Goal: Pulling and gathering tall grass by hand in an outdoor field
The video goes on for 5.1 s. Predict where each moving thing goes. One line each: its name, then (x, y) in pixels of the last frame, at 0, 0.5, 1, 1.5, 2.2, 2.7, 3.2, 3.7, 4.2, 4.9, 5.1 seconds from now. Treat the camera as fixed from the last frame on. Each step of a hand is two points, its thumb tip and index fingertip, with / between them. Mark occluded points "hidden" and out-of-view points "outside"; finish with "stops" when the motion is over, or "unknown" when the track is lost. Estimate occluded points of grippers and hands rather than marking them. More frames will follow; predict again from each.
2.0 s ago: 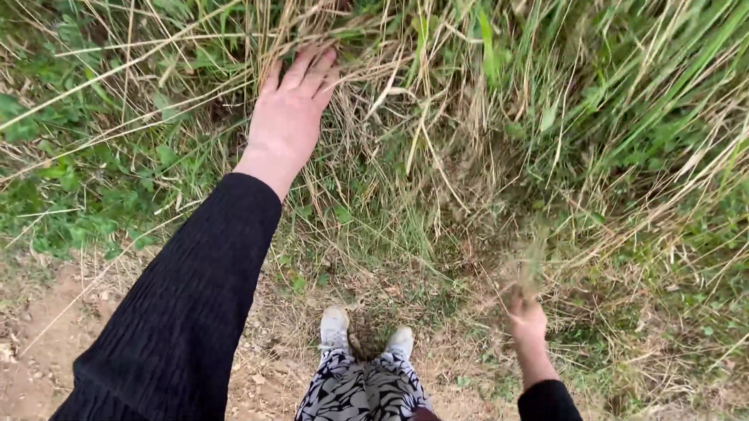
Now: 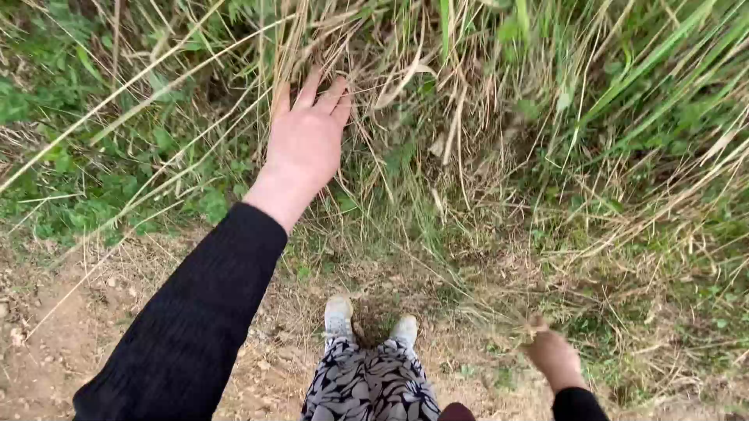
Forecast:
bunch of long green grass: hidden (373, 194) (361, 143) (365, 148) (438, 232) hidden hidden hidden hidden hidden hidden
tuft of green and dry grass: hidden hidden hidden hidden hidden hidden (374, 134) (466, 256) hidden hidden hidden
tuft of grass with leafy weeds: hidden hidden hidden hidden hidden hidden hidden hidden (379, 183) (372, 178) (385, 218)
left hand: (326, 134)/(354, 92) (332, 188)/(368, 145) (291, 134)/(329, 133) (308, 145)/(330, 109) (291, 144)/(346, 109) (279, 153)/(319, 159) (281, 145)/(315, 156) (281, 159)/(312, 166) (277, 176)/(295, 182) (275, 169)/(306, 170) (277, 169)/(309, 171)
right hand: (537, 329)/(515, 321) (454, 188)/(456, 168) (396, 148)/(394, 123) (408, 151)/(410, 152) (491, 290)/(489, 288) (410, 170)/(423, 157) (377, 143)/(377, 151) (496, 277)/(491, 284) (412, 202)/(357, 163) (378, 171)/(369, 187) (390, 238)/(383, 242)

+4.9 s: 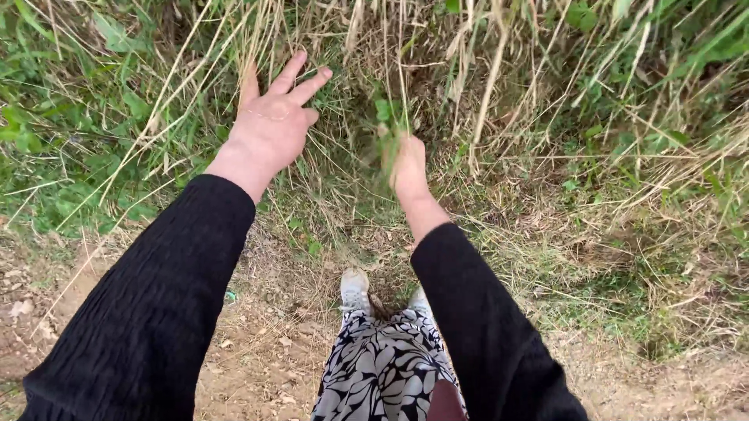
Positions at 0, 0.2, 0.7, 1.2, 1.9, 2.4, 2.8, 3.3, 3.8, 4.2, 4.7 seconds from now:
tuft of grass with leafy weeds: (386, 138) (403, 182) (505, 239) hidden hidden hidden hidden hidden hidden hidden hidden
tuft of thin green grass: hidden hidden hidden hidden hidden (387, 163) (491, 235) hidden hidden hidden hidden
left hand: (279, 133)/(313, 133) (280, 133)/(316, 133) (303, 143)/(317, 137) (283, 146)/(313, 124) (282, 152)/(317, 121) (277, 151)/(315, 119) (285, 152)/(318, 118) (319, 189)/(346, 167) (303, 196)/(310, 171) (296, 191)/(305, 169) (288, 187)/(299, 166)
right hand: (392, 130)/(383, 148) (410, 203)/(402, 208) (540, 247)/(541, 217) (429, 109)/(444, 107) (508, 229)/(501, 203) (411, 170)/(394, 154) (505, 267)/(507, 250) (431, 192)/(443, 163) (439, 222)/(450, 229) (407, 208)/(396, 166) (404, 206)/(412, 207)

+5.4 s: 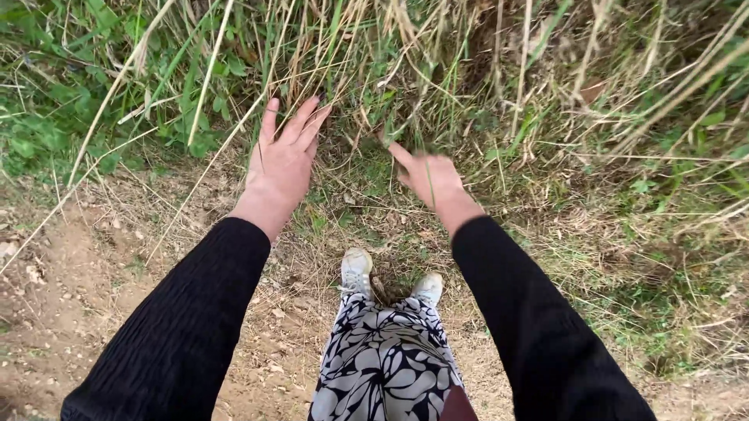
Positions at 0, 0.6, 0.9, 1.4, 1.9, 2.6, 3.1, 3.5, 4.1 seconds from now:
tuft of thin green grass: hidden (398, 143) (492, 222) hidden hidden hidden hidden hidden hidden
left hand: (294, 159)/(314, 133) (295, 157)/(313, 129) (295, 159)/(312, 134) (288, 162)/(305, 133) (282, 158)/(301, 126) (348, 199)/(357, 173) (405, 252)/(402, 218) (404, 296)/(399, 267) (393, 292)/(393, 257)
right hand: (401, 180)/(387, 141) (391, 169)/(396, 173) (509, 259)/(515, 257) (379, 182)/(377, 151) (399, 216)/(409, 217) (541, 109)/(537, 119) (494, 216)/(486, 239) (655, 110)/(721, 79) (587, 144)/(564, 148)

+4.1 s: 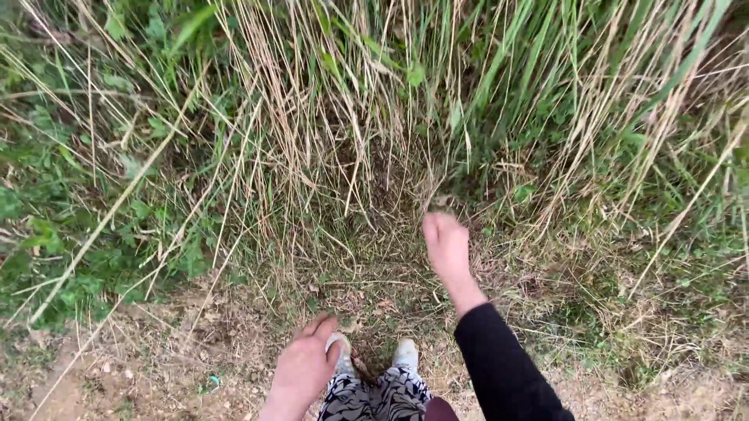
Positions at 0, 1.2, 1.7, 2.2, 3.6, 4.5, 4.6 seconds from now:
left hand: (339, 340)/(336, 316) (464, 271)/(470, 249) (527, 96)/(559, 69) (362, 76)/(398, 32) (362, 86)/(371, 30) (469, 42)/(466, 16) (483, 85)/(478, 49)
right hand: (429, 214)/(422, 219) (450, 315)/(471, 305) (496, 290)/(495, 281) (609, 208)/(613, 210) (563, 223)/(551, 208) (634, 225)/(636, 211) (638, 208)/(638, 191)

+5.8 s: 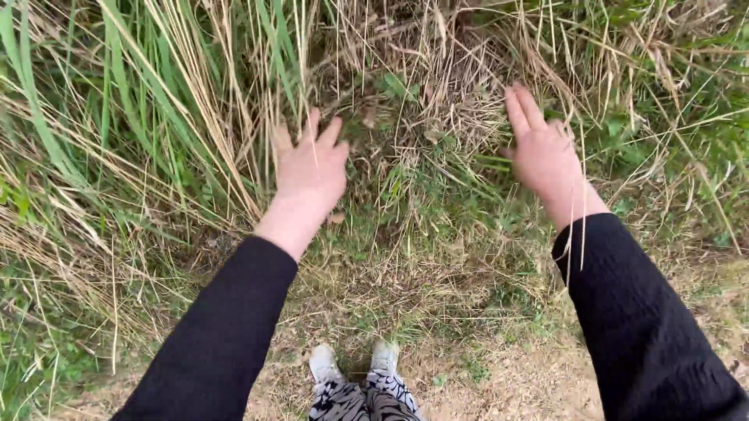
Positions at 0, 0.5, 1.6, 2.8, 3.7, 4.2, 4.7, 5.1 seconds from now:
tuft of green weeds: hidden hidden hidden hidden hidden hidden (371, 143) (465, 256)
left hand: (332, 160)/(349, 145) (413, 97)/(403, 68) (513, 346)/(492, 316) (490, 68)/(485, 98) (391, 188)/(393, 151) (273, 200)/(269, 173) (253, 196)/(253, 175) (256, 201)/(257, 179)
right hand: (503, 146)/(507, 92) (496, 159)/(504, 94) (503, 162)/(509, 92) (492, 167)/(498, 107) (498, 160)/(505, 121) (410, 190)/(401, 137) (369, 144)/(372, 151) (469, 285)/(478, 284)

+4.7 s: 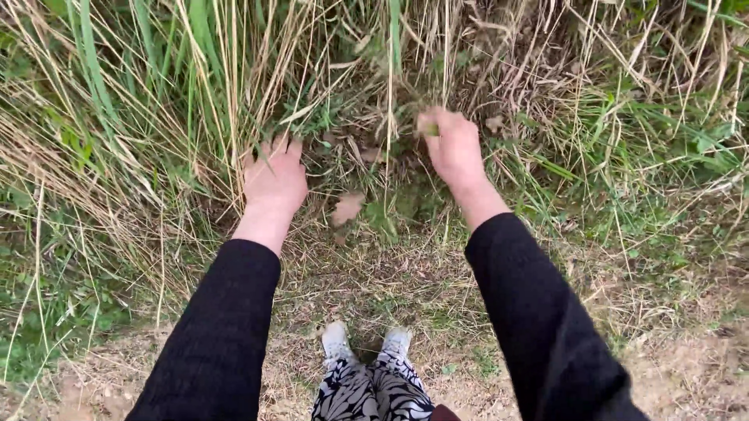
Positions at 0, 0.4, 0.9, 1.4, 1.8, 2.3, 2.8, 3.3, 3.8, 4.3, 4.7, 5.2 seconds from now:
tuft of green weeds: (424, 123) (498, 250) hidden hidden hidden hidden hidden hidden hidden hidden hidden hidden
clump of grey-green weeds: hidden hidden (315, 116) (342, 102) (438, 246) hidden hidden hidden hidden hidden hidden hidden
left hand: (297, 167)/(298, 145) (299, 172)/(301, 149) (275, 169)/(301, 144) (275, 176)/(302, 144) (268, 177)/(297, 142) (266, 180)/(297, 146) (266, 170)/(299, 133) (272, 177)/(301, 132) (259, 179)/(304, 132) (275, 178)/(303, 134) (270, 180)/(301, 134) (271, 187)/(299, 136)
right hand: (423, 124)/(423, 131) (500, 280)/(509, 281) (348, 145)/(354, 71) (333, 112)/(347, 122) (444, 265)/(452, 281) (383, 190)/(355, 168) (406, 134)/(389, 145) (442, 261)/(460, 259) (386, 101)/(403, 127) (444, 245)/(456, 228) (391, 156)/(409, 149) (457, 296)/(462, 301)

